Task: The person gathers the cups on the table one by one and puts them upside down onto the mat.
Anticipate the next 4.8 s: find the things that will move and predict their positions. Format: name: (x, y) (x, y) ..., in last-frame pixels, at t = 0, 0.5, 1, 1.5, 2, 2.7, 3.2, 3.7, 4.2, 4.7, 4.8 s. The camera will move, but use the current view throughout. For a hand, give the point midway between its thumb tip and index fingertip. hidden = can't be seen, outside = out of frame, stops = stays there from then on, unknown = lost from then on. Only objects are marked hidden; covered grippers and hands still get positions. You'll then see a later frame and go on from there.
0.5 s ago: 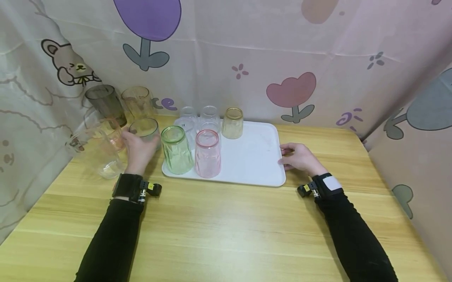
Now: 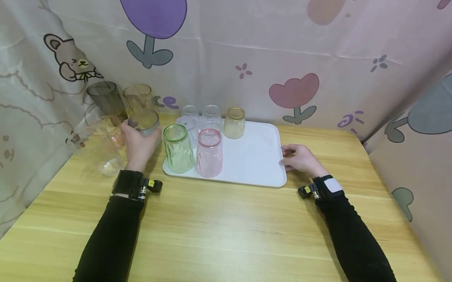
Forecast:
small blue glass: (146, 125) (140, 106) (160, 97) (186, 100) (202, 107) (202, 107) (210, 104) (244, 98) (247, 121) (242, 138) (241, 139)
left hand: (144, 122) (136, 103) (150, 92) (181, 93) (195, 98) (195, 99) (197, 102) (163, 93) (156, 123) (164, 143) (165, 145)
right hand: (285, 156) (286, 156) (285, 155) (280, 127) (243, 115) (218, 111) (234, 101) (263, 89) (252, 108) (244, 127) (242, 128)

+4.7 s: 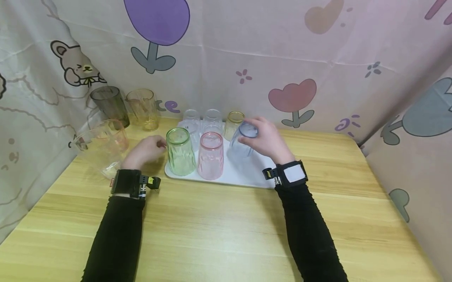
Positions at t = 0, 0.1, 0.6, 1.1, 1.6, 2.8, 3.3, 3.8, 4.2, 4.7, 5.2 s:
small blue glass: (243, 140) (241, 141) (237, 145) stops
tall amber glass: (144, 109) (144, 109) (144, 109) (144, 109) (144, 109) (144, 109) (144, 109) (144, 104) (145, 103) (146, 99) (156, 90)
left hand: (166, 146) (167, 148) (171, 152) (170, 153) (169, 152) (142, 110) (138, 107) (137, 100) (138, 100) (134, 91) (131, 79)
right hand: (244, 130) (243, 131) (237, 135) (235, 135) (235, 135) (274, 125) (287, 144) (286, 152) stops

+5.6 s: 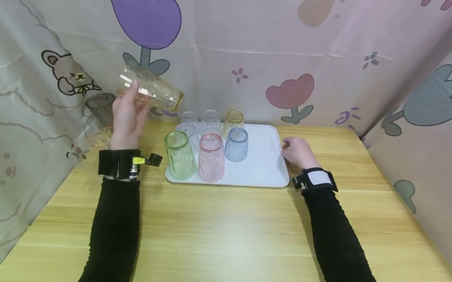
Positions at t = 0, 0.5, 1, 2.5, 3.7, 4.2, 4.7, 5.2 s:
tall amber glass: (152, 89) (176, 87) (206, 96) (250, 107) (252, 152) (245, 155) (241, 158) (240, 159)
left hand: (135, 81) (161, 82) (192, 90) (185, 86) (173, 136) (175, 140) stops
right hand: (288, 146) (276, 114) (250, 119) (275, 109) (250, 135) (244, 140) (240, 144) (237, 147)

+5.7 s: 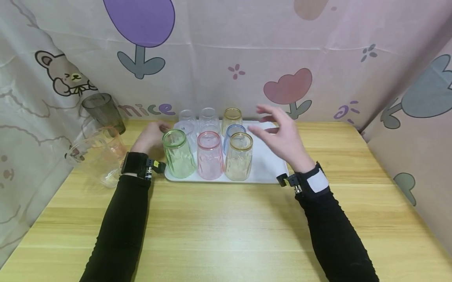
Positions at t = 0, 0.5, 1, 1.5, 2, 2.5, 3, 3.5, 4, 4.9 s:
tall clear glass: (97, 162) (97, 162) (97, 162) (97, 162) (97, 162) (94, 163) (95, 161) (104, 147) (115, 120) (165, 107)
left hand: (171, 132) (148, 103) (142, 92) (123, 108) (67, 133) (87, 157) (94, 159) (97, 142) (101, 119) (157, 99)
right hand: (257, 117) (286, 117) (287, 139) (287, 148) (287, 147) (287, 147) (287, 147) (287, 148) (286, 148) (290, 127)

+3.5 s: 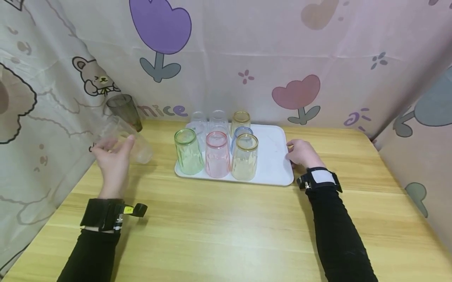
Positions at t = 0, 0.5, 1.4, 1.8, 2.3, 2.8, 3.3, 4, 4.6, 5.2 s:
tall clear glass: (124, 141) (134, 118) (178, 106) (203, 114) (215, 119) (215, 118) (243, 102) (286, 102) (278, 115) (268, 122)
left hand: (118, 137) (123, 116) (171, 99) (197, 106) (207, 109) (208, 108) (195, 105) (171, 133) (178, 152) (178, 153)
right hand: (294, 151) (293, 151) (296, 131) (291, 105) (250, 119) (243, 123) (272, 104) (299, 96) (288, 105) (275, 108)

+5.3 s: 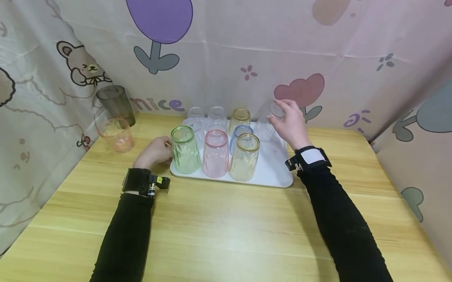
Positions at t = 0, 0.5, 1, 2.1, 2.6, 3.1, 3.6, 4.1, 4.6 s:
left hand: (175, 152) (175, 152) (175, 151) (170, 136) (148, 112) (108, 108) (106, 124) (114, 130) (116, 125)
right hand: (276, 107) (270, 104) (270, 104) (282, 100) (289, 128) (290, 146) (293, 152) stops

